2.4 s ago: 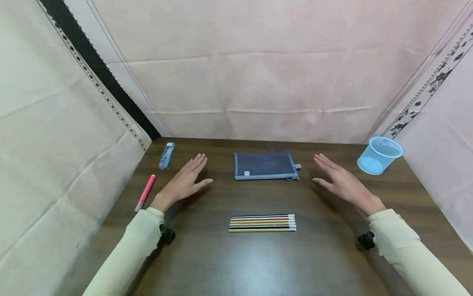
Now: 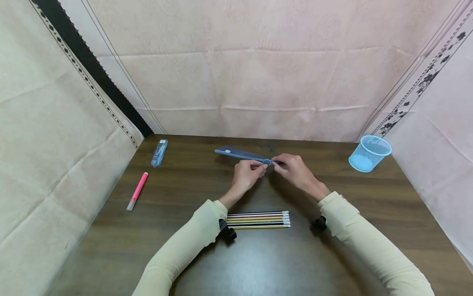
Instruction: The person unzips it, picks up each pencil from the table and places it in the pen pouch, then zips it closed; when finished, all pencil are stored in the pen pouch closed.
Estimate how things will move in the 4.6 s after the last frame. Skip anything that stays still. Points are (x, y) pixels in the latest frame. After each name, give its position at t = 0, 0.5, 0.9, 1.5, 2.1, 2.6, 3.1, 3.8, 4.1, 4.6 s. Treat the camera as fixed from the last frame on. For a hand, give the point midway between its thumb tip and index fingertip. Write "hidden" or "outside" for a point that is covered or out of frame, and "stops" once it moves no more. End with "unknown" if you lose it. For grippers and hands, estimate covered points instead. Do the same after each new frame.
blue mesh zipper pen pouch: (245, 155) (243, 158) (244, 157) (245, 158) (249, 159) (259, 160) (265, 160) (263, 165) stops
left hand: (264, 166) (266, 164) (262, 161) (254, 162) (242, 162) (233, 164) (225, 164) (228, 177) (245, 174) (253, 177)
right hand: (270, 163) (267, 170) (270, 169) (273, 169) (278, 169) (288, 169) (297, 169) (293, 171) stops

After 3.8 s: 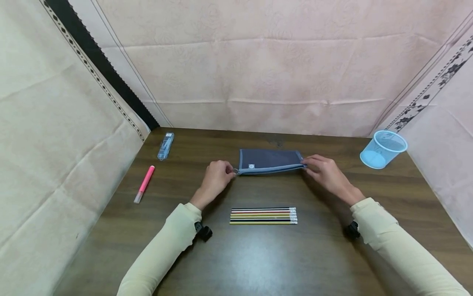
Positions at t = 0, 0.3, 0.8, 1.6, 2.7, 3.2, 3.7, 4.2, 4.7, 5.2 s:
black striped pencil: (264, 209) (264, 209) (264, 209) (264, 209) (261, 208) (262, 205) (271, 204) (276, 180) (271, 179) (271, 175)
left hand: (234, 172) (251, 170) (259, 173) (258, 166) stops
right hand: (302, 167) (302, 167) (300, 168) (298, 168) (261, 209) (262, 207) (269, 206) (273, 183) (273, 178) (273, 173)

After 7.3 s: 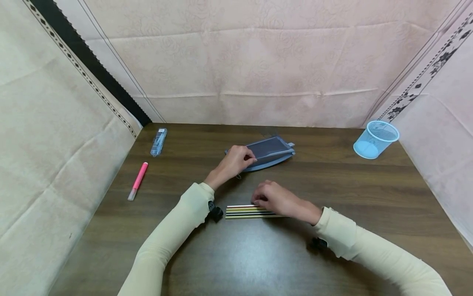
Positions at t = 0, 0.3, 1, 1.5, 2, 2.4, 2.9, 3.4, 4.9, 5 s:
red striped pencil: (256, 206) (256, 206) (256, 205) (256, 203) (261, 196) (260, 186) (264, 168) (265, 163) hidden hidden
right hand: (252, 203) (254, 205) (254, 205) (253, 205) (256, 198) (256, 186) (266, 166) (267, 160) (267, 166) (265, 168)

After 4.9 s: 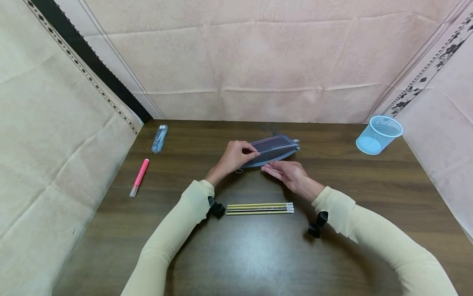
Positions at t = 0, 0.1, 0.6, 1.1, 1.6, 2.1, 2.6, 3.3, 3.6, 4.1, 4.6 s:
yellow striped pencil: (260, 205) (260, 205) (260, 205) (260, 205) (257, 204) (257, 202) (261, 193) (257, 176) (256, 171) (261, 165) (266, 163)
right hand: (268, 162) (266, 165) (253, 193) (253, 203) (254, 204) (255, 204) (256, 195) (255, 176) (256, 170) (263, 163) (269, 163)

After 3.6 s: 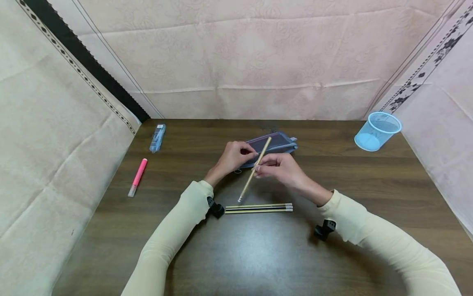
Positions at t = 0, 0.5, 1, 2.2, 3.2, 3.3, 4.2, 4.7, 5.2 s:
yellow striped pencil: (254, 169) (259, 163) (264, 162) hidden hidden hidden hidden hidden hidden
yellow striped pencil: (259, 206) (259, 206) (259, 206) (259, 206) (259, 206) (259, 206) (258, 202) (262, 198) (265, 181)
right hand: (254, 168) (262, 161) (267, 161) (268, 158) (256, 203) (257, 206) (258, 202) (260, 199) (264, 183)

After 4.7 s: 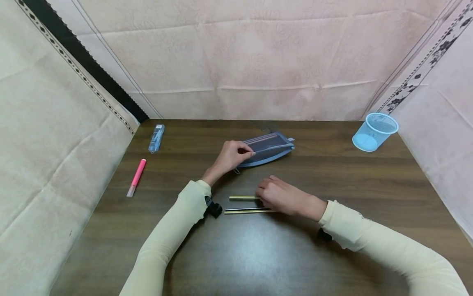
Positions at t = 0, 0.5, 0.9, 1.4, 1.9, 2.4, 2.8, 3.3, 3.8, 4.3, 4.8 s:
yellow striped pencil: (261, 198) (263, 180) (263, 166) (264, 166) (262, 161) (261, 158) (261, 156) hidden hidden hidden hidden
yellow striped pencil: (258, 212) (258, 212) (258, 212) (258, 212) (258, 212) (258, 212) (258, 212) (258, 212) (258, 212) (258, 212) (259, 222)
right hand: (259, 199) (262, 183) (261, 167) (264, 165) (261, 160) (262, 156) (262, 155) (261, 159) (248, 178) (253, 207) (254, 209)

